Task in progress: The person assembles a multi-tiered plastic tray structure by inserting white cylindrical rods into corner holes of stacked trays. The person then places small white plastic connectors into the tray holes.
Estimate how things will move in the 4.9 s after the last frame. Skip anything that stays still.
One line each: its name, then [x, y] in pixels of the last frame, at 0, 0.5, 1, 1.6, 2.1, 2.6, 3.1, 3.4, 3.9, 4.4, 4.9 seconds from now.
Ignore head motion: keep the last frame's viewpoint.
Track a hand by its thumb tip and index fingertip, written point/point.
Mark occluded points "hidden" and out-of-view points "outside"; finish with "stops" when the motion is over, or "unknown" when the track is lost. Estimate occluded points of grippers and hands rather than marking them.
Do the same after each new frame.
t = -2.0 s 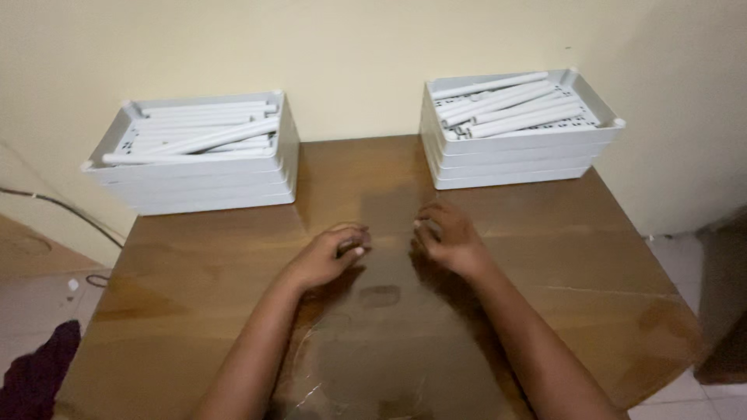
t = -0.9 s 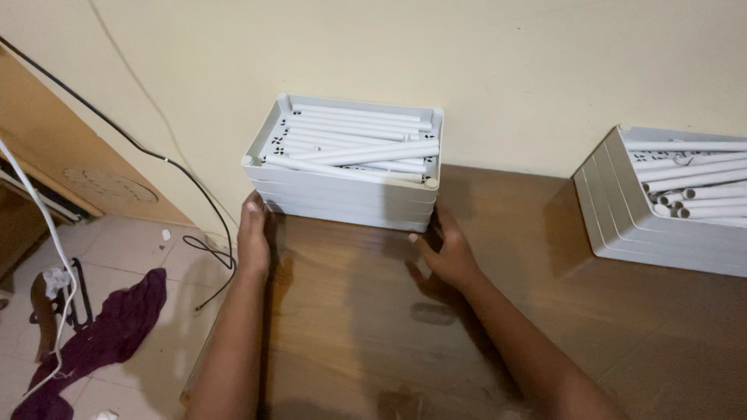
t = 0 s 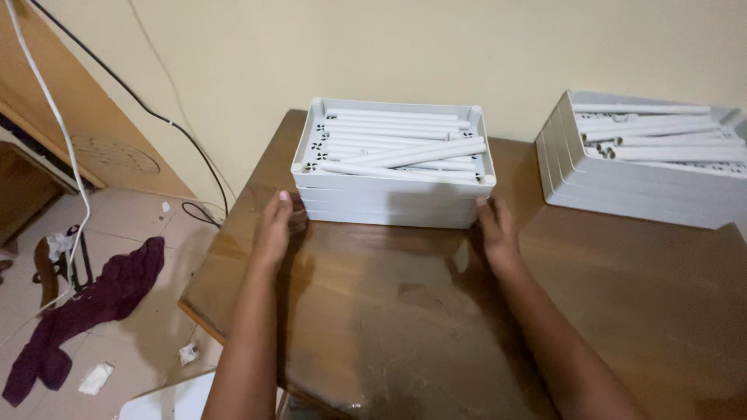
white tray holding rods: [393, 148] [416, 152] [417, 156] [384, 179] [393, 176] [460, 146] [475, 127] [474, 127] [466, 143] [468, 158] [471, 162]
white perforated tray: [391, 199] [425, 217] [400, 265] [400, 265] [400, 265] [400, 265] [400, 265] [391, 216] [358, 223] [353, 213] [353, 213]
white perforated tray: [391, 211] [412, 221] [384, 254] [384, 254] [384, 254] [384, 254] [384, 254] [372, 257] [345, 272] stops
white perforated tray: [391, 220] [411, 230] [384, 264] [384, 264] [384, 264] [384, 264] [384, 264] [376, 270] [351, 294] stops
white cylindrical rod: [418, 153] [446, 158] [447, 163] [416, 187] [430, 183] [495, 153] [495, 131] [493, 129] [483, 140] [480, 155] [478, 160]
left hand: [284, 193]/[302, 201] [338, 214]/[314, 194] [347, 201]/[308, 171] [298, 209]/[274, 202] [306, 207]/[274, 196] [360, 175]/[326, 155] [417, 239]/[406, 227] [418, 258]/[412, 240] [403, 276]/[383, 262] [404, 276]/[384, 256] [404, 275]/[382, 265]
right hand: [480, 201]/[476, 200] [485, 228]/[497, 207] [493, 214]/[511, 182] [477, 231]/[485, 210] [515, 215]/[508, 210] [581, 178]/[583, 174] [582, 161]/[575, 158] [569, 156]/[565, 154] [544, 166]/[546, 161] [538, 174]/[537, 174] [538, 173]/[518, 187]

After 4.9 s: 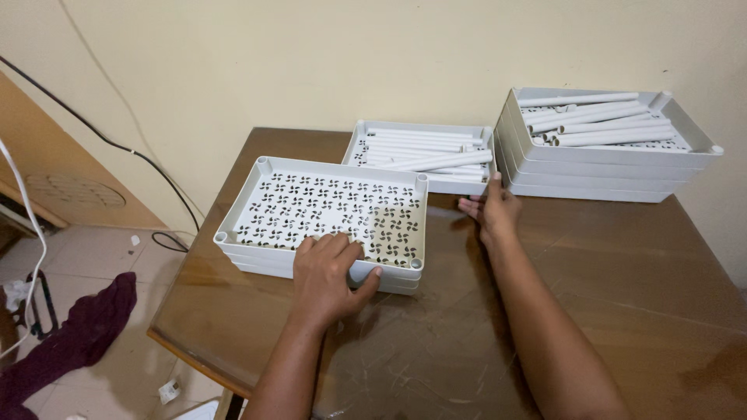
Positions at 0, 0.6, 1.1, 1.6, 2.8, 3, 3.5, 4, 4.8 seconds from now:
white perforated tray: [327, 215] [327, 215] [324, 215] [323, 207] [512, 220] [500, 231] [468, 240] [453, 237] [497, 254]
white perforated tray: [321, 267] [321, 267] [321, 267] [321, 267] [316, 221] [303, 219] [288, 218] [278, 215] [370, 197]
left hand: [377, 269]/[356, 262] [376, 270]/[357, 257] [377, 270]/[358, 259] [390, 273]/[381, 253] [373, 280]/[373, 264] [355, 278]/[355, 258] [343, 275]/[341, 256] [340, 265]/[345, 254] [428, 311]/[433, 272]
right hand: [496, 173]/[482, 187] [490, 191]/[487, 193] [421, 203]/[422, 205] [420, 203]/[418, 182] [610, 229]/[608, 212] [594, 236]/[593, 219] [550, 242]/[553, 225] [535, 238]/[540, 228] [474, 260]/[487, 222]

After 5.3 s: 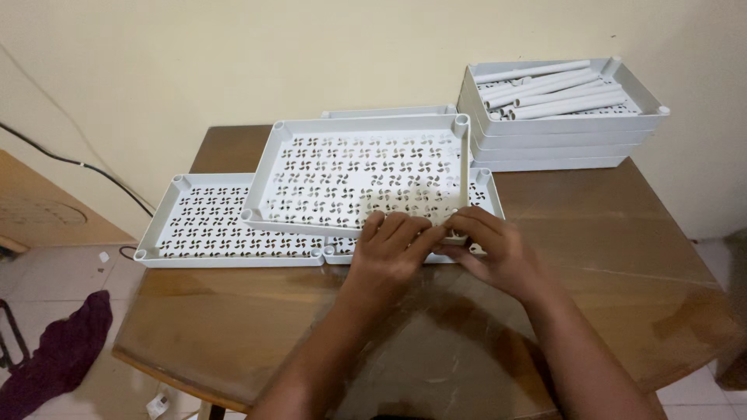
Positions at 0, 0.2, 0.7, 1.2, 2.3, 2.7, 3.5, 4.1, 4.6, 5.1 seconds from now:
white perforated tray: [362, 175] [380, 173] [424, 169] [487, 182] [596, 208] [593, 208] [586, 202] stops
left hand: [430, 256]/[435, 228] [413, 237]/[402, 221] [388, 232]/[389, 222] [440, 260]/[445, 231] [421, 270]/[424, 242] [419, 264]/[424, 239] [421, 255]/[426, 235] [350, 229]/[314, 206] [338, 238]/[326, 203] [338, 236]/[325, 200]
right hand: [446, 251]/[448, 224] [472, 231]/[475, 213] [499, 221]/[514, 199] [462, 246]/[448, 228] [585, 257]/[583, 242] [510, 206]/[514, 201] [491, 213]/[502, 193] [409, 255]/[403, 234] [402, 257]/[401, 239] [363, 177]/[366, 165]

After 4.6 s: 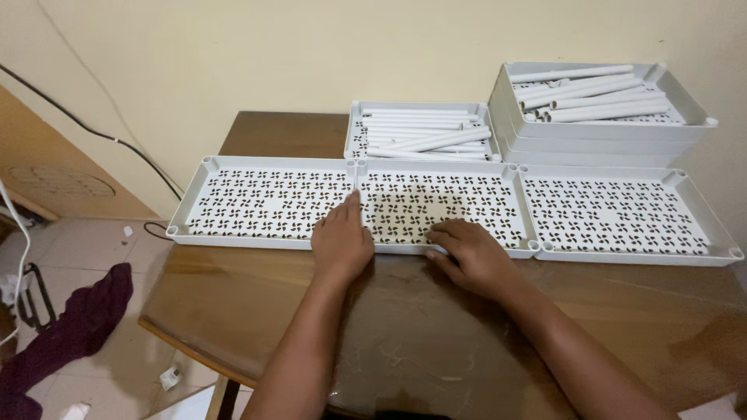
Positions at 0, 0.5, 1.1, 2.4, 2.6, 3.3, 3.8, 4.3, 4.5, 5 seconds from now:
white cylindrical rod: [439, 140] [439, 140] [432, 138] [391, 184] [377, 189] [373, 194] [359, 193] stops
left hand: [362, 229]/[352, 192] [362, 227]/[351, 190] [372, 228]/[350, 194] [359, 262]/[369, 234] [358, 264]/[370, 239] [359, 263]/[371, 243] [362, 262]/[370, 238] stops
right hand: [428, 254]/[428, 236] [393, 169]/[396, 157] [378, 147]/[375, 139] [382, 172]/[367, 183] [357, 185]/[357, 207] [344, 198]/[360, 216] [351, 157]/[352, 171] [347, 123]/[353, 173] [333, 144]/[351, 177] [344, 166]/[372, 180]

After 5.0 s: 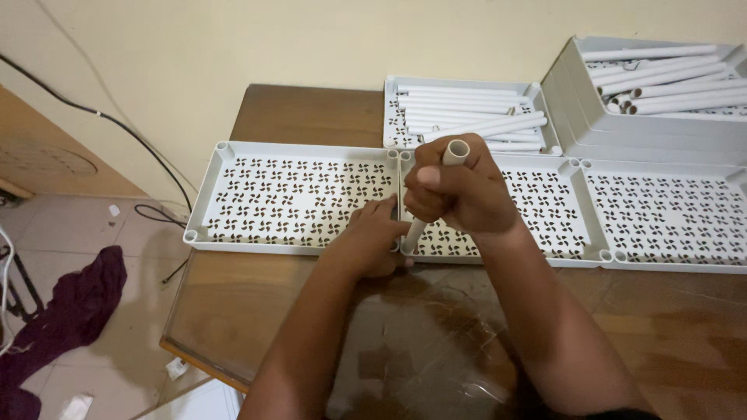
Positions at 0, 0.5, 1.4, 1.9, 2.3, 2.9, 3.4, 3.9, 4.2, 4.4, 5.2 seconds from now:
white cylindrical rod: [488, 129] [491, 128] [480, 109] [457, 86] [441, 84] [423, 93] [424, 88] [416, 86] stops
left hand: [410, 269]/[412, 241] [408, 271]/[410, 238] [411, 271]/[415, 236] [422, 276]/[414, 232] [407, 200]/[409, 214] [404, 218]/[399, 172] [404, 217]/[397, 170] [402, 203]/[386, 160] [400, 187]/[393, 144] [399, 174]/[393, 143] [399, 171]/[393, 148]
right hand: [429, 174]/[458, 190] [441, 132]/[441, 130] [445, 98]/[446, 82] [491, 48]/[483, 34] [452, 49]/[436, 73] [409, 47]/[423, 94] [407, 52]/[415, 93] [394, 62]/[407, 95] [402, 61]/[401, 76] [409, 52]/[405, 69] [418, 30]/[435, 73]

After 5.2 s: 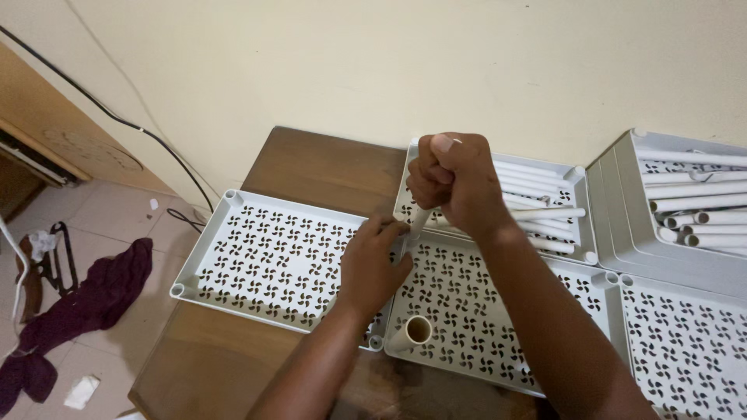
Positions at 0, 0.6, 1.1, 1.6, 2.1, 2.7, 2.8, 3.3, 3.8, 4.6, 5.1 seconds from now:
left hand: [409, 255]/[406, 228] [410, 256]/[405, 229] [410, 258]/[407, 228] [410, 258]/[407, 229] [411, 261]/[408, 232] [412, 259]/[408, 228] [412, 259]/[410, 229] [410, 259]/[409, 229] [412, 257]/[407, 229] [402, 243]/[413, 234] [408, 281]/[419, 255]
right hand: [439, 134]/[456, 177] [449, 138]/[435, 157] [465, 137]/[443, 170] [421, 149]/[437, 185] [416, 155]/[434, 180] [413, 167]/[418, 209] [410, 167]/[417, 208] [409, 178]/[414, 204] [444, 172]/[437, 189] [451, 225]/[447, 214] [440, 338]/[413, 314]

